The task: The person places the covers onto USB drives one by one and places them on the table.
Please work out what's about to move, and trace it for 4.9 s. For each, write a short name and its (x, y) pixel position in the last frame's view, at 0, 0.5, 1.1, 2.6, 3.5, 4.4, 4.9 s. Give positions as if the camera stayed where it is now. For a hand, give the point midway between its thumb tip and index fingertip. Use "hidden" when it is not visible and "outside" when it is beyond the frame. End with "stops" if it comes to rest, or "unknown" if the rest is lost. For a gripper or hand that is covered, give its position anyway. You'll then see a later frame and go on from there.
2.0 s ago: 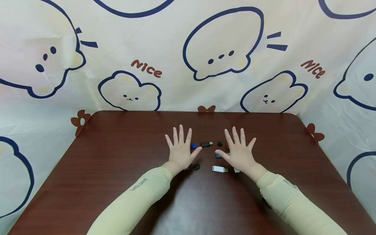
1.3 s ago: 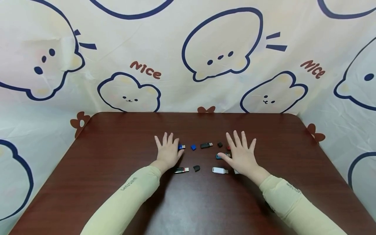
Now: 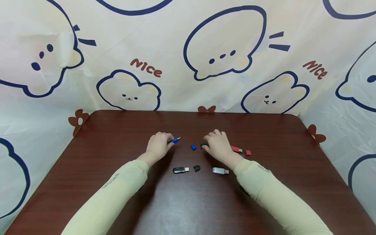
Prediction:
blue USB drive: (175, 140) (173, 141) (173, 141) (180, 139) (183, 140) stops
blue USB cap: (193, 147) (193, 146) (193, 147) (192, 138) (192, 139) (190, 142) (190, 142)
left hand: (170, 143) (169, 144) (168, 144) (176, 141) (179, 142) stops
right hand: (199, 143) (189, 147) (189, 149) (188, 138) (188, 139) stops

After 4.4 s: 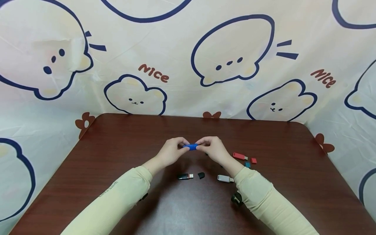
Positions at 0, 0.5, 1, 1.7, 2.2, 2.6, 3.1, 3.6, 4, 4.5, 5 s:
blue USB drive: (189, 147) (189, 147) (190, 149) (192, 148) (190, 149) (189, 149) (185, 151) (182, 154) stops
blue USB cap: (196, 147) (195, 147) (196, 149) (197, 148) (197, 149) (196, 149) (191, 152) (187, 154) stops
left hand: (186, 148) (186, 148) (187, 150) (188, 149) (189, 150) (186, 150) (182, 153) (178, 156) (178, 155) stops
right hand: (192, 146) (192, 147) (192, 149) (193, 147) (194, 147) (198, 146) (208, 146) (208, 146) (214, 146) (221, 147) (220, 150)

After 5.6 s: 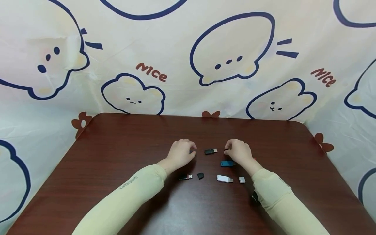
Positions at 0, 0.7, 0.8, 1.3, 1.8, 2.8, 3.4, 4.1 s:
small square black USB cap: (226, 151) (230, 152) (230, 152) (230, 151) (228, 151) (222, 154) (220, 157) (218, 157)
left hand: (192, 151) (206, 151) (206, 152) (206, 152) (205, 153) (207, 156) stops
right hand: (222, 151) (225, 153) (225, 153) (225, 153) (223, 151) (218, 153) (216, 155) (215, 155)

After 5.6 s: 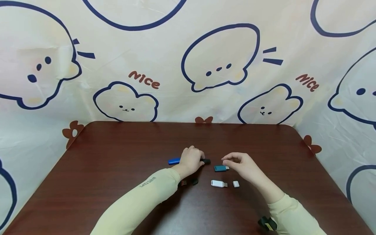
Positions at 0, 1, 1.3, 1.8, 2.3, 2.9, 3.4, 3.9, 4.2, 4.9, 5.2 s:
rounded black USB drive with red trim: (182, 183) (182, 183) (180, 182) (178, 181) (178, 176) (177, 178) (180, 174) (183, 169) (185, 169) (187, 170) (188, 171)
rounded black USB cap: (195, 181) (195, 181) (195, 181) (195, 181) (195, 181) (194, 179) (198, 171) (195, 169) stops
left hand: (201, 162) (194, 163) (176, 182) (172, 184) (172, 179) (172, 182) (175, 176) (180, 171) (182, 172) (184, 174) (185, 174)
right hand: (218, 160) (221, 165) (222, 166) (228, 170) (200, 175) (190, 181) (193, 172) stops

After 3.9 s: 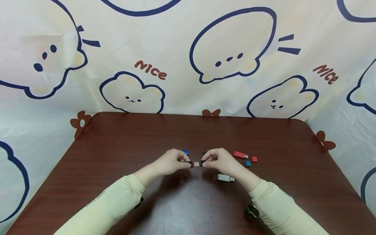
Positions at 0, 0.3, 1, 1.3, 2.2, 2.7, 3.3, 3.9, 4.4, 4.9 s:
rounded black USB drive with red trim: (191, 164) (193, 164) (195, 166) (195, 166) (196, 167) (193, 165) (192, 166) (189, 170) (185, 172) (185, 173)
rounded black USB cap: (202, 163) (201, 165) (201, 166) (202, 166) (200, 167) (201, 165) (201, 166) (196, 170) (192, 173) (192, 173)
left hand: (186, 166) (188, 166) (191, 168) (192, 168) (192, 169) (190, 168) (187, 168) (182, 172) (178, 174) (177, 175)
right hand: (198, 163) (198, 164) (197, 165) (199, 166) (198, 167) (196, 166) (195, 168) (192, 171) (191, 173) (191, 174)

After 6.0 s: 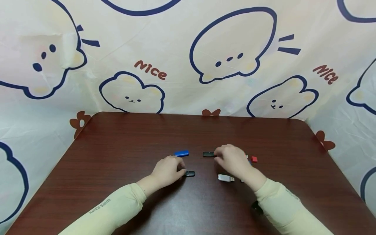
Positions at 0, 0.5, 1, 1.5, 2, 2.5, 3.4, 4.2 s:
white USB drive: (226, 178) (226, 178) (226, 178) (230, 179) (230, 177) (223, 172) (218, 173) (218, 171)
left hand: (181, 170) (184, 169) (203, 170) (223, 180) (222, 177) (219, 175) (214, 175) (214, 172)
right hand: (211, 158) (245, 152) (250, 158) (250, 160) (249, 161) (245, 165) (240, 181) (233, 175)

